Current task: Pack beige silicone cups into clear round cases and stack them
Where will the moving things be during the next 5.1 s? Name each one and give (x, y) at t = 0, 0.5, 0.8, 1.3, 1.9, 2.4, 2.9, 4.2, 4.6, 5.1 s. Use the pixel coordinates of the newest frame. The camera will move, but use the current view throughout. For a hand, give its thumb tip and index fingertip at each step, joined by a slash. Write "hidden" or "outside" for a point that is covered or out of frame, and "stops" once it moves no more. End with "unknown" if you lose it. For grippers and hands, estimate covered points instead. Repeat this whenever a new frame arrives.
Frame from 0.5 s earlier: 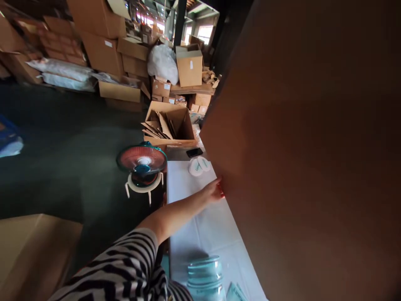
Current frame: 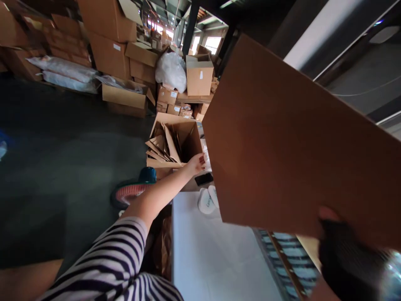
large cardboard sheet: (257, 151) (207, 116) (197, 137) hidden hidden hidden hidden hidden hidden hidden
left hand: (204, 154)/(205, 154) (157, 140)/(158, 139) (165, 144)/(166, 144) (213, 182)/(217, 183) outside outside outside outside unknown

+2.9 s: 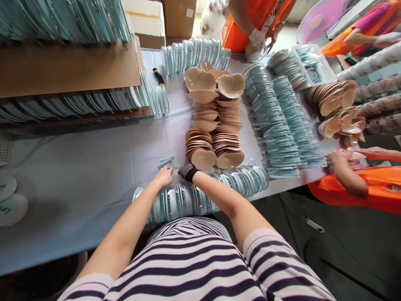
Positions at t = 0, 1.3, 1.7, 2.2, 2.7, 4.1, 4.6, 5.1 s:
pair of beige silicone cups: (217, 160) (221, 160) (245, 193) (242, 214) (234, 208) hidden (219, 205) (235, 190)
left hand: (172, 175)/(175, 168) (209, 162)/(210, 158) (237, 181)/(230, 187) (229, 199)/(227, 202) (225, 196)/(226, 202) unknown
right hand: (179, 171)/(179, 171) (216, 151)/(211, 151) (227, 157)/(231, 175) (231, 193)/(230, 196) (227, 181)/(223, 181) unknown

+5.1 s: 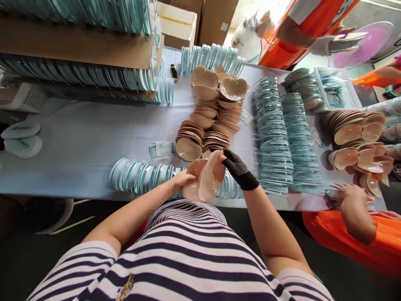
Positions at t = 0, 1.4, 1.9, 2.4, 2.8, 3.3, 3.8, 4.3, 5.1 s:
pair of beige silicone cups: (204, 178) (164, 164) (203, 170) (230, 198) (251, 200) (255, 182) (230, 193) (225, 199) (229, 188)
small printed sachet: (165, 149) (176, 137) (205, 180) (233, 194) (250, 203) (256, 186) hidden hidden hidden
left hand: (200, 179)/(201, 169) (146, 155)/(164, 154) (201, 166)/(203, 167) (226, 190)/(224, 182) (234, 186)/(233, 184) (232, 186)/(232, 183) (226, 188)/(227, 186) (225, 188)/(225, 186) (224, 191)/(240, 176)
right hand: (216, 157)/(212, 155) (180, 134)/(177, 133) (218, 182)/(228, 163) (233, 206)/(234, 198) (253, 208)/(254, 204) (251, 187)/(250, 181) (232, 203)/(237, 197) (226, 207)/(232, 202) (225, 196)/(232, 194)

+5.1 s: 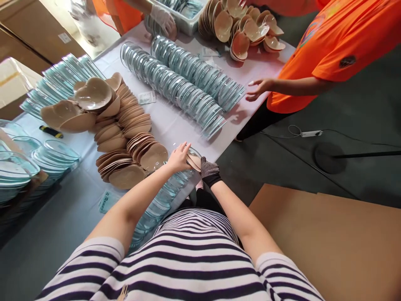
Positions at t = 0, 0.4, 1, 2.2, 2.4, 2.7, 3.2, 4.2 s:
left hand: (192, 167)/(191, 144) (193, 167)/(191, 145) (193, 167)/(191, 145) (193, 165)/(191, 159) (193, 162)/(191, 160) (191, 162)/(189, 158) (192, 159)/(191, 159) (194, 157)/(192, 156)

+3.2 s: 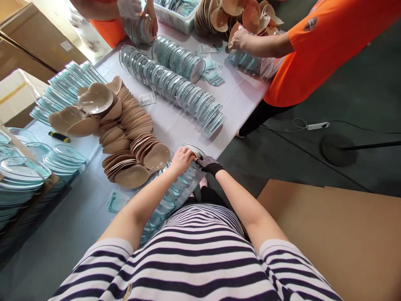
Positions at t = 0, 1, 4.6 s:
teal printed sachets: (117, 201) (117, 201) (127, 196)
left hand: (195, 157)/(194, 158) (196, 155)/(195, 155) (133, 196)/(126, 187)

